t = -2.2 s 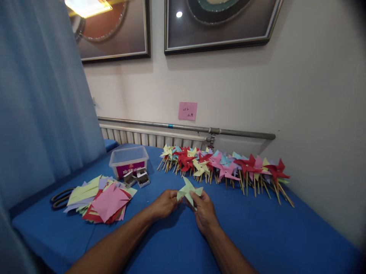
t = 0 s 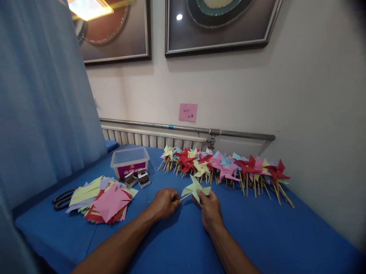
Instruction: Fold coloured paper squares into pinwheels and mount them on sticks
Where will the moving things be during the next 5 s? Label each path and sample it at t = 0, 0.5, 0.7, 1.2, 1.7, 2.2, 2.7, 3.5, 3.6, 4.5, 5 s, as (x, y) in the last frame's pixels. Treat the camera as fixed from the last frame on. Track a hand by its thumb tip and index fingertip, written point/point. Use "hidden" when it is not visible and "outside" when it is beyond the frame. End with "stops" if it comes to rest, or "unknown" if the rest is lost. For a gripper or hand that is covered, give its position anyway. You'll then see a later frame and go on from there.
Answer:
pale green pinwheel on a stick: (195, 189) (192, 185) (187, 178) (174, 167) (171, 155) stops
left hand: (178, 201)/(178, 203) (175, 198)/(176, 200) (172, 193)/(173, 195) (167, 182)/(168, 185) (168, 168)/(169, 169) (166, 169)/(166, 169) (167, 169)/(167, 171) (172, 195)/(173, 198) (161, 204)/(162, 208) (107, 206)/(109, 208) (106, 201)/(104, 204)
right hand: (196, 188)/(199, 188) (195, 186)/(199, 188) (195, 185)/(197, 190) (171, 206)/(173, 215) (171, 208)/(172, 216) (171, 207)/(172, 214) (171, 207)/(171, 214) (180, 195)/(180, 206) stops

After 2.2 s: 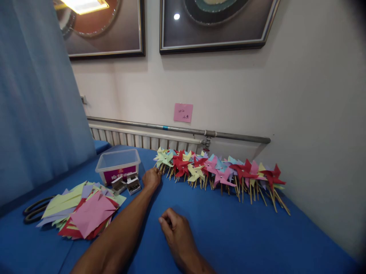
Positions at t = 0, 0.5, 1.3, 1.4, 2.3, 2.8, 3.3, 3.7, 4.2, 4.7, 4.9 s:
pink paper square: (93, 213) (93, 213) (93, 213) (93, 213) (91, 207) (92, 209) (86, 196) (152, 186) (176, 201) (173, 199) (172, 199)
left hand: (159, 172)/(159, 173) (159, 173)/(159, 175) (163, 203)/(164, 206) (149, 214)/(151, 218) (85, 219)/(90, 220) (84, 213)/(84, 216) (77, 192)/(82, 191) (147, 174)/(143, 178) (171, 188)/(165, 194) (170, 192)/(164, 195) (169, 192)/(163, 194)
right hand: (160, 217)/(161, 226) (161, 218)/(161, 226) (170, 204)/(171, 216) (169, 205)/(171, 217) (169, 205)/(171, 217) (169, 205)/(171, 217) (169, 205)/(171, 217) (166, 205)/(167, 198) (180, 196)/(176, 194) (181, 196)/(176, 195) (178, 202)/(176, 194)

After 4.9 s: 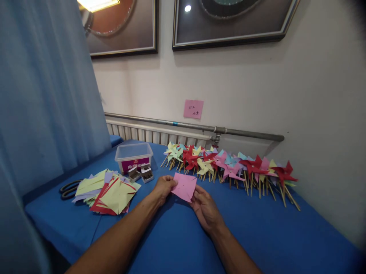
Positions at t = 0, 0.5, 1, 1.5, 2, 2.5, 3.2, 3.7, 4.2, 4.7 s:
left hand: (181, 181)/(175, 183) (185, 185)/(179, 185) (183, 185)/(178, 185) (187, 189)/(182, 189) (183, 186)/(181, 185) (183, 186)/(181, 184) (187, 189)/(185, 187) (187, 191)/(187, 188) (191, 197)/(190, 189) (188, 191)/(187, 188)

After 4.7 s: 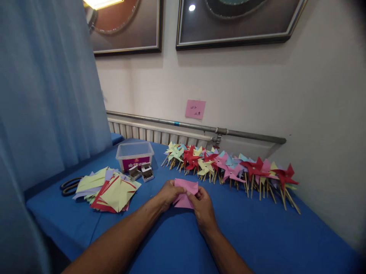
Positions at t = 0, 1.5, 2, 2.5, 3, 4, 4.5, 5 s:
pink paper square: (186, 193) (186, 193) (188, 194) (194, 190) (196, 189) (190, 189) stops
left hand: (188, 191)/(188, 188) (190, 192)/(189, 189) (189, 190)/(188, 189) (182, 184)/(182, 184) (189, 198)/(193, 196) (183, 191)/(183, 194) (182, 187)/(183, 187) (182, 188)/(186, 189)
right hand: (186, 190)/(189, 188) (188, 189)/(190, 186) (188, 189)/(188, 186) (194, 188)/(195, 186) (194, 188)/(195, 185) (188, 188)/(187, 185) stops

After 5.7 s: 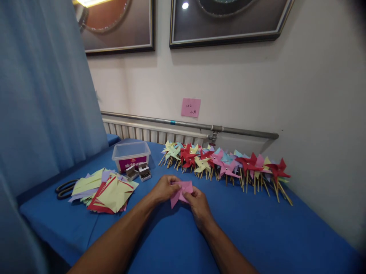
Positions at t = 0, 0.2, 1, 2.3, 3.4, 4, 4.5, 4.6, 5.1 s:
pink paper square: (182, 192) (182, 192) (181, 194) (191, 185) (192, 186) (189, 187) (187, 188) (187, 188) (190, 186)
left hand: (180, 186)/(181, 187) (182, 187)/(180, 188) (181, 188)/(180, 188) (185, 187)/(188, 191) (189, 185)/(183, 188) (189, 189)/(182, 189) (187, 190)/(181, 190) (188, 189)/(181, 190) (189, 185)/(182, 189)
right hand: (180, 190)/(180, 185) (180, 190)/(179, 186) (179, 191)/(178, 188) (188, 186)/(187, 183) (189, 184)/(187, 184) (187, 186)/(187, 186) (185, 188)/(184, 185) (185, 187)/(184, 184) (188, 186)/(186, 183)

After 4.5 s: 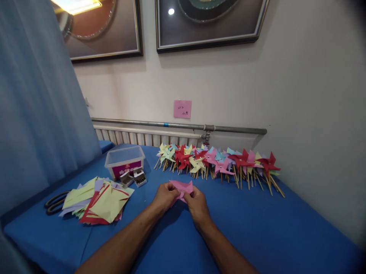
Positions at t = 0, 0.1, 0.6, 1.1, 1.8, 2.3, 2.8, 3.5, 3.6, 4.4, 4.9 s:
left hand: (183, 192)/(177, 193) (184, 191)/(177, 192) (184, 186)/(178, 191) (183, 190)/(178, 190) (181, 190)/(180, 190) (179, 189)/(180, 190) (170, 195)/(180, 192) (180, 193)/(179, 194) (180, 193)/(178, 195) (176, 190)/(176, 193) (175, 187)/(174, 178)

